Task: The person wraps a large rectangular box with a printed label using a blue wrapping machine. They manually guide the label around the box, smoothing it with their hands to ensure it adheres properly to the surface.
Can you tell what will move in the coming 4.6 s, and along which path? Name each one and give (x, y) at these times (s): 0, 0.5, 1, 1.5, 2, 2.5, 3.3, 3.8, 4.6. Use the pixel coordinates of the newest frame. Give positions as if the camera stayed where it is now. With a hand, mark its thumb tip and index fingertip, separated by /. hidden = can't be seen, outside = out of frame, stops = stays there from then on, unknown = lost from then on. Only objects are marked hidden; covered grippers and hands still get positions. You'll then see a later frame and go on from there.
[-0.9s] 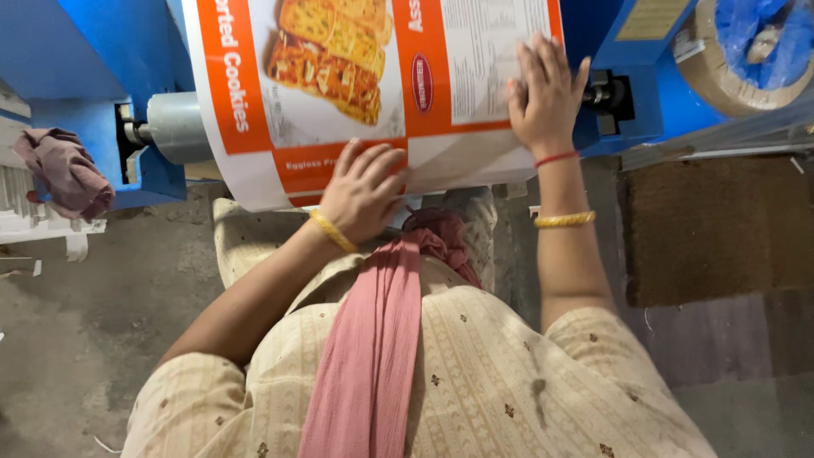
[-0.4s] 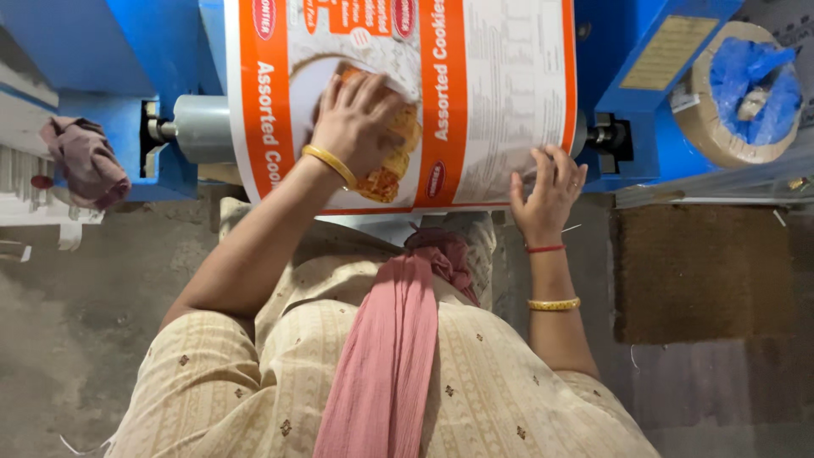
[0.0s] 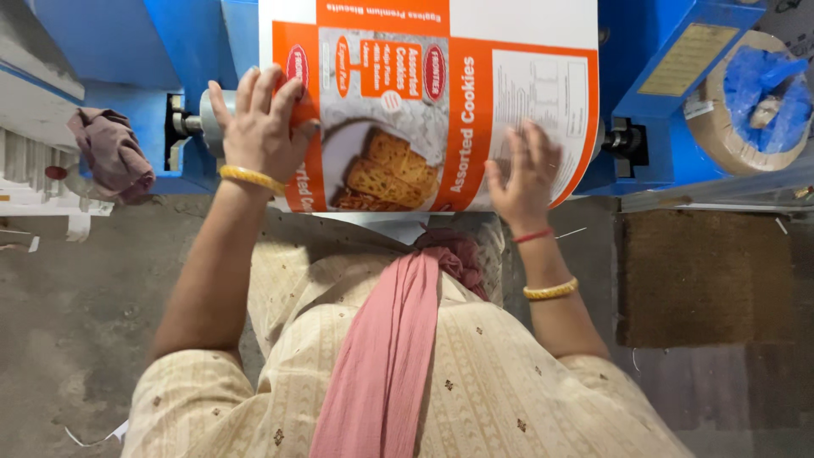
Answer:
roll of orange and white printed cookie packaging: (430, 114) (440, 107) (471, 132) (400, 115) (404, 141) (394, 128) (407, 107) (405, 102) (381, 116)
left hand: (315, 122)/(296, 81) (316, 161)/(307, 154) (394, 173)/(400, 156) (417, 186)/(419, 138) (319, 140)/(289, 92) (310, 196)/(274, 160) (426, 196)/(431, 159) (395, 120)/(380, 68) (314, 176)/(274, 127)
right hand: (487, 164)/(508, 131) (366, 120)/(367, 70) (598, 131)/(602, 133) (524, 151)/(545, 120) (463, 155)/(488, 110) (406, 116)/(412, 74) (542, 104)/(547, 70) (491, 106)/(504, 67) (358, 119)/(353, 73)

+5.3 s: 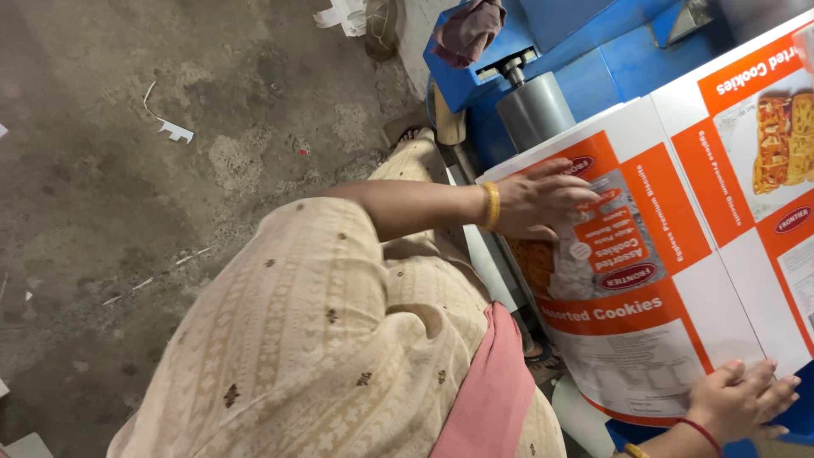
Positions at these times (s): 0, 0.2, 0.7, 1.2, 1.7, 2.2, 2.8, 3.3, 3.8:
roll of orange and white printed cookie packaging: (649, 254) (654, 246) (659, 247) (664, 255) (657, 244) (666, 275) (692, 260) (699, 262) (663, 264)
left hand: (549, 244)/(583, 220) (597, 296)/(638, 276) (648, 270)/(691, 244) (610, 179)/(631, 133) (519, 196)/(547, 162) (537, 200)/(566, 178) (583, 252)/(624, 230) (681, 287)/(732, 263) (360, 40)/(345, 32)
right hand: (738, 366)/(771, 365) (718, 364)/(752, 354) (667, 351)/(718, 362) (577, 256)/(621, 233) (692, 268)/(725, 259) (715, 374)/(750, 385) (667, 355)/(719, 372) (653, 298)/(713, 302) (667, 314)/(716, 311)

